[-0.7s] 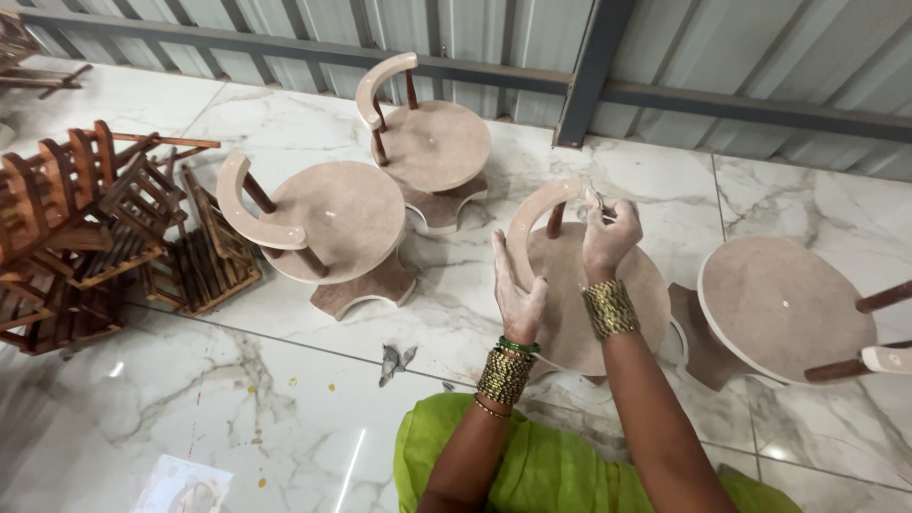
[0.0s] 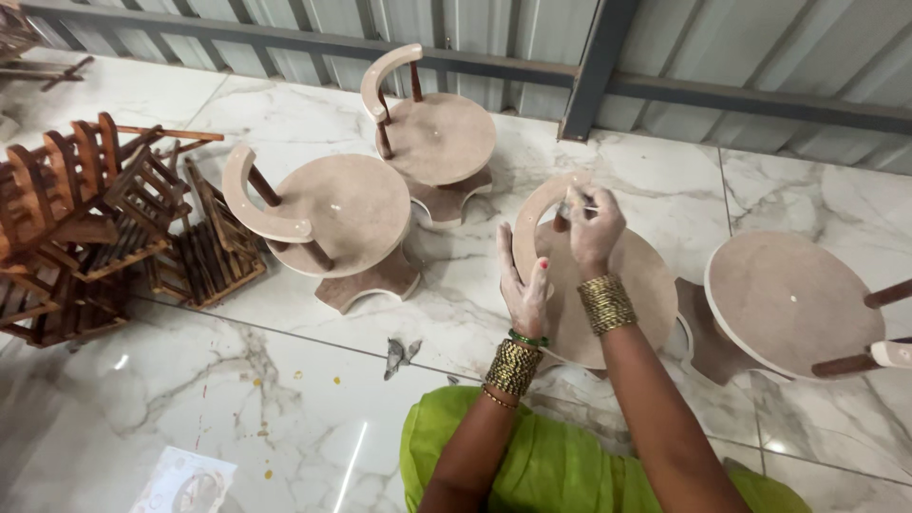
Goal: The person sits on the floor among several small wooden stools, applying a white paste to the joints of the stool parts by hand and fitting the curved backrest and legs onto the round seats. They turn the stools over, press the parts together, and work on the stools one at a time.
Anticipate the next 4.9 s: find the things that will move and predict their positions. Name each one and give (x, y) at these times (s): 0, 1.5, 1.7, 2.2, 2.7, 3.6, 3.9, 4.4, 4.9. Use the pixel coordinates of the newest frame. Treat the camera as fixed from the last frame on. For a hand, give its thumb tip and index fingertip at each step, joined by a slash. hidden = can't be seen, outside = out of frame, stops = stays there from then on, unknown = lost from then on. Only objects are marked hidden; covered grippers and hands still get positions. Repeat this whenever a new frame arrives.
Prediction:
small wooden stool with round seat and curved backrest: (596, 285) (592, 292) (594, 303) (602, 308) (625, 298) (635, 298) (633, 296) (598, 257) (589, 246)
small grey sandpaper scrap: (586, 204) (615, 352) (681, 307) (736, 321) (723, 342) (645, 343) (707, 376) (695, 287) (685, 282)
left hand: (543, 258)/(502, 226) (518, 255)/(518, 241) (581, 329)/(548, 308) (631, 359)/(611, 351) (691, 353)/(683, 332) (646, 356)/(653, 317) (652, 367)/(641, 308) (595, 272)/(590, 260) (577, 262)/(571, 251)
right hand: (574, 195)/(581, 193) (626, 329)/(627, 336) (683, 294)/(682, 294) (739, 328)/(744, 314) (726, 346)/(738, 328) (644, 359)/(658, 341) (705, 377)/(716, 367) (699, 281)/(696, 271) (603, 288)/(597, 268)

